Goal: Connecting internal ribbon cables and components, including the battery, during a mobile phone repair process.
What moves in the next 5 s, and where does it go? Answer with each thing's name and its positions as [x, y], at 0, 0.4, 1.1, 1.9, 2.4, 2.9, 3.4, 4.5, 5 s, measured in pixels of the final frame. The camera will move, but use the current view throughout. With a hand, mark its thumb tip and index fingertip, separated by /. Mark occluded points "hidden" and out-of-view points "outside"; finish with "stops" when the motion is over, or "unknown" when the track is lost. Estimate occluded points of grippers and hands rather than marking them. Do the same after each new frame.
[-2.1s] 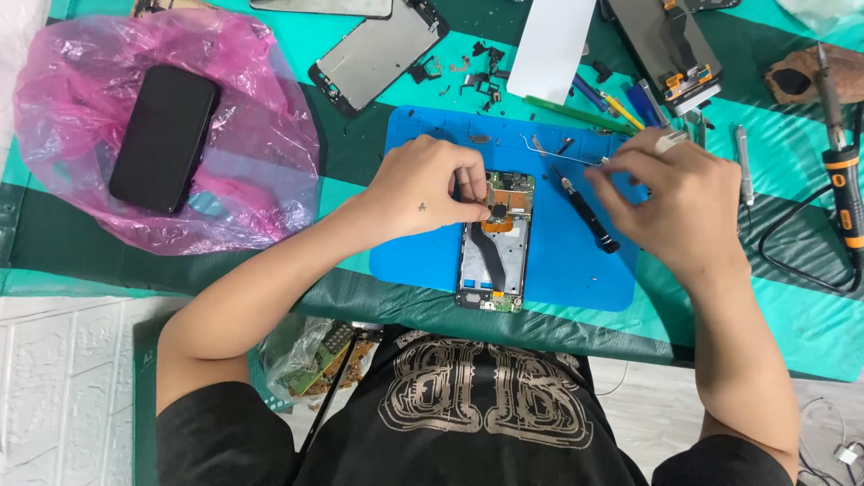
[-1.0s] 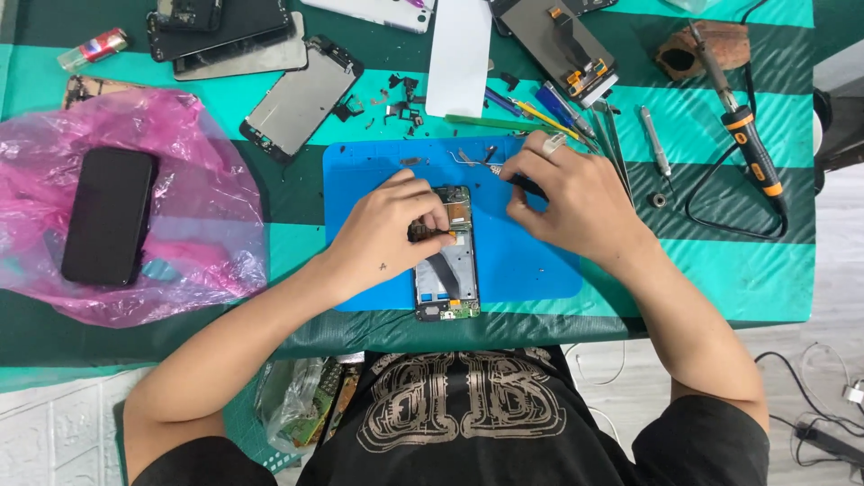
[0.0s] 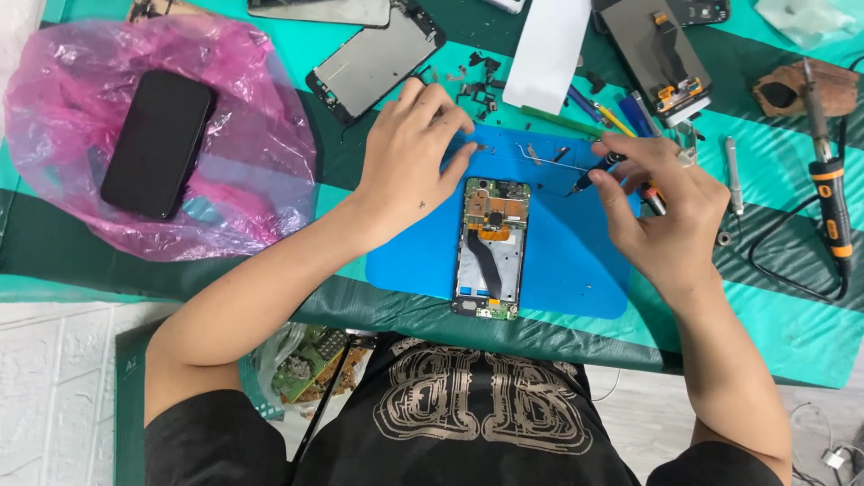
black precision screwdriver: [597, 171] [589, 166] [626, 168] [609, 181] stops
small metal connector bracket: [477, 147] [476, 147] [480, 148] [477, 153] [474, 160] [490, 153] [501, 201] [485, 224] [486, 225]
left hand: [476, 139]/[463, 128] [470, 146]/[462, 146] [473, 150]/[465, 146] [472, 147]/[464, 149] [464, 148]/[466, 151] [488, 152]/[517, 141] [499, 198]/[499, 192] [482, 227]/[482, 227] [482, 228]/[483, 226]
right hand: [596, 167]/[607, 147] [583, 174]/[600, 127] [608, 175]/[626, 131] [595, 184]/[594, 144] stops

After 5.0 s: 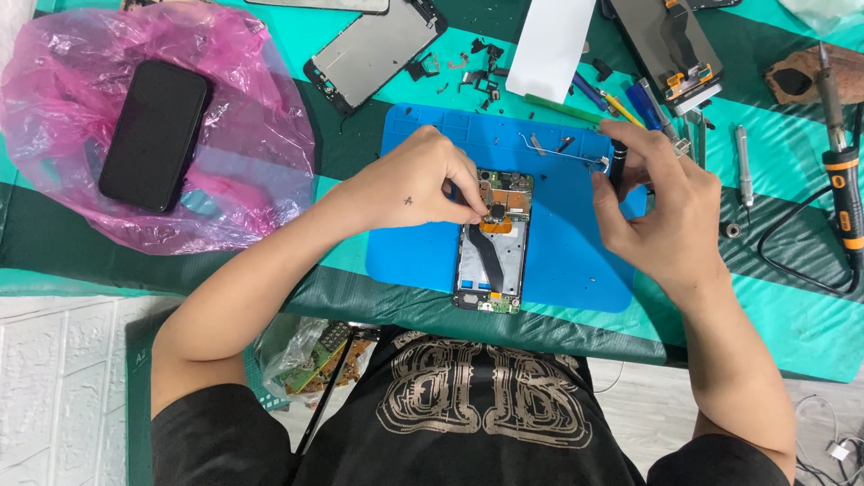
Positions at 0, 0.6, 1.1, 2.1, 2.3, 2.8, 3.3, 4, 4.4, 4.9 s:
left hand: [484, 220]/[486, 219] [478, 218]/[481, 222] [482, 225]/[479, 232] [480, 217]/[486, 222] [483, 217]/[485, 225] [480, 220]/[484, 223] [478, 223]/[478, 221] [481, 221]/[479, 221] [473, 217]/[467, 221] [468, 194]/[460, 218]

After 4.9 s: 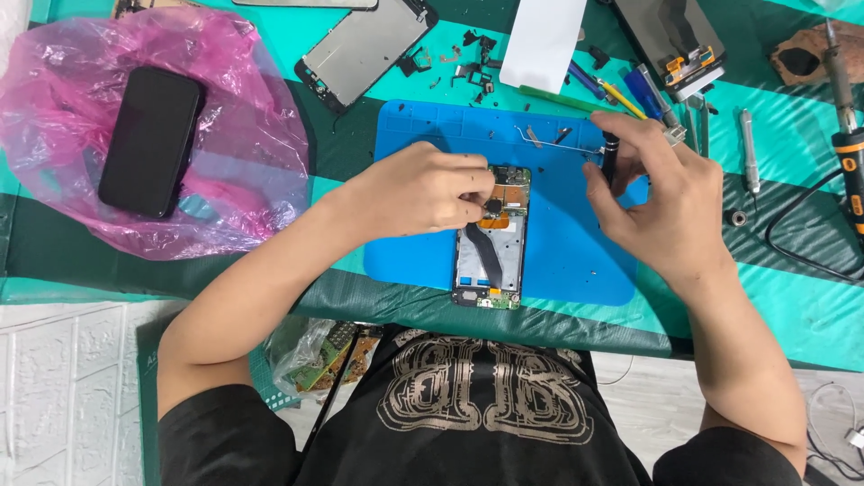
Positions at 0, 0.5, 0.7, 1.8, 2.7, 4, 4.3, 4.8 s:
black precision screwdriver: [609, 159] [608, 159] [608, 160] [607, 161] [617, 159] [552, 149] stops
left hand: [465, 188]/[457, 213] [470, 209]/[476, 215] [471, 206]/[473, 217] [466, 204]/[468, 216] [471, 210]/[478, 215] [466, 201]/[456, 195] stops
right hand: [592, 160]/[595, 124] [591, 159]/[595, 123] [591, 160]/[594, 124] [589, 162]/[592, 126] [594, 153]/[622, 114] [555, 157]/[564, 159] stops

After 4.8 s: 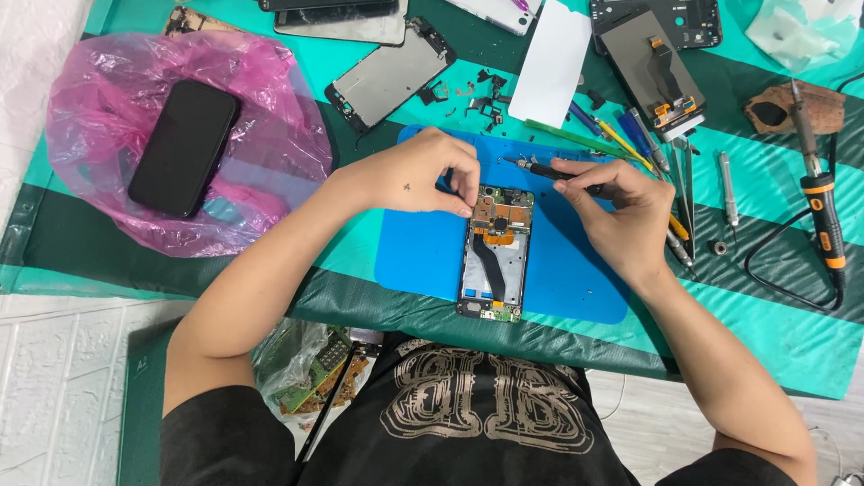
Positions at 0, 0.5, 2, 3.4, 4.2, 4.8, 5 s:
black precision screwdriver: [553, 173] [560, 178] [565, 187] [493, 203] [482, 210] stops
left hand: [469, 216]/[466, 210] [496, 172]/[506, 158] [504, 175]/[495, 188] [464, 217]/[471, 219] stops
right hand: [558, 180]/[565, 184] [566, 179]/[581, 190] [573, 188]/[592, 177] [483, 217]/[498, 158] [475, 225]/[477, 179] [479, 212]/[474, 181] [481, 208]/[474, 173]

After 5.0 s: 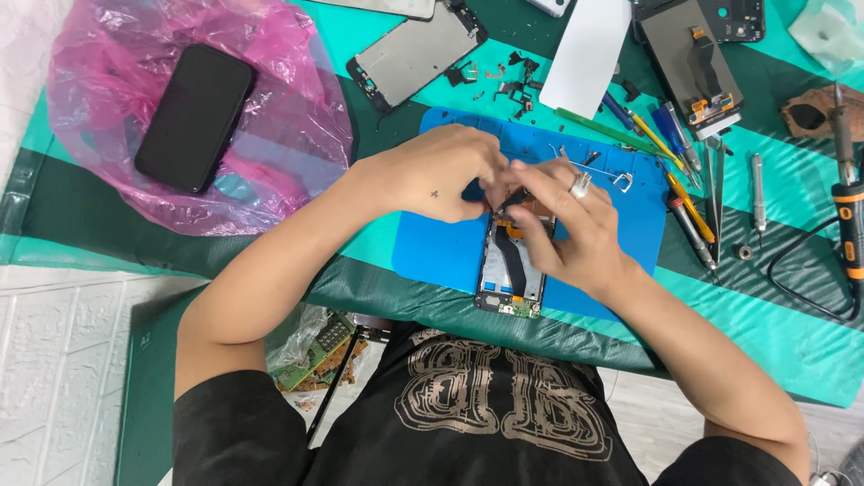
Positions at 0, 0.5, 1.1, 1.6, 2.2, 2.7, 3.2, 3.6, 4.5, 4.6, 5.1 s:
right hand: [513, 201]/[511, 165] [506, 209]/[496, 186] [515, 199]/[508, 162] [513, 204]/[509, 175] [500, 205]/[507, 182] [489, 215]/[498, 192] [483, 213]/[493, 186] [497, 207]/[505, 181] [501, 200]/[498, 174] [498, 203]/[494, 180] [510, 201]/[501, 172]

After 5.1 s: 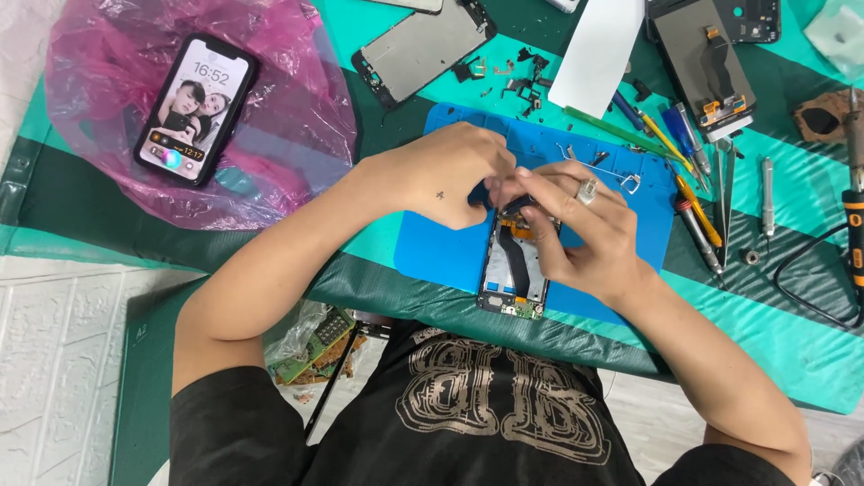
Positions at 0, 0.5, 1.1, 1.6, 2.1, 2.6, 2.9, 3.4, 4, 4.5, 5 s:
black precision screwdriver: [517, 203] [568, 207] [639, 213] [658, 205] [637, 212] [620, 200] [613, 198] [617, 195] [600, 215] stops
left hand: [483, 204]/[495, 207] [484, 206]/[496, 207] [487, 194]/[502, 217] [538, 234]/[540, 232] [541, 243]/[547, 232] [540, 242]/[544, 238] [538, 208]/[554, 211] [502, 142]/[515, 146] [530, 144]/[532, 148] [537, 144]/[530, 153] [528, 143]/[529, 149]
right hand: [519, 200]/[512, 170] [509, 209]/[495, 188] [626, 214]/[712, 188] [636, 193]/[652, 166] [624, 200]/[623, 180] [610, 190]/[600, 165] [593, 195]/[600, 170] [603, 188]/[601, 171] [582, 215]/[585, 192] [581, 213]/[586, 192] [626, 174]/[618, 171]

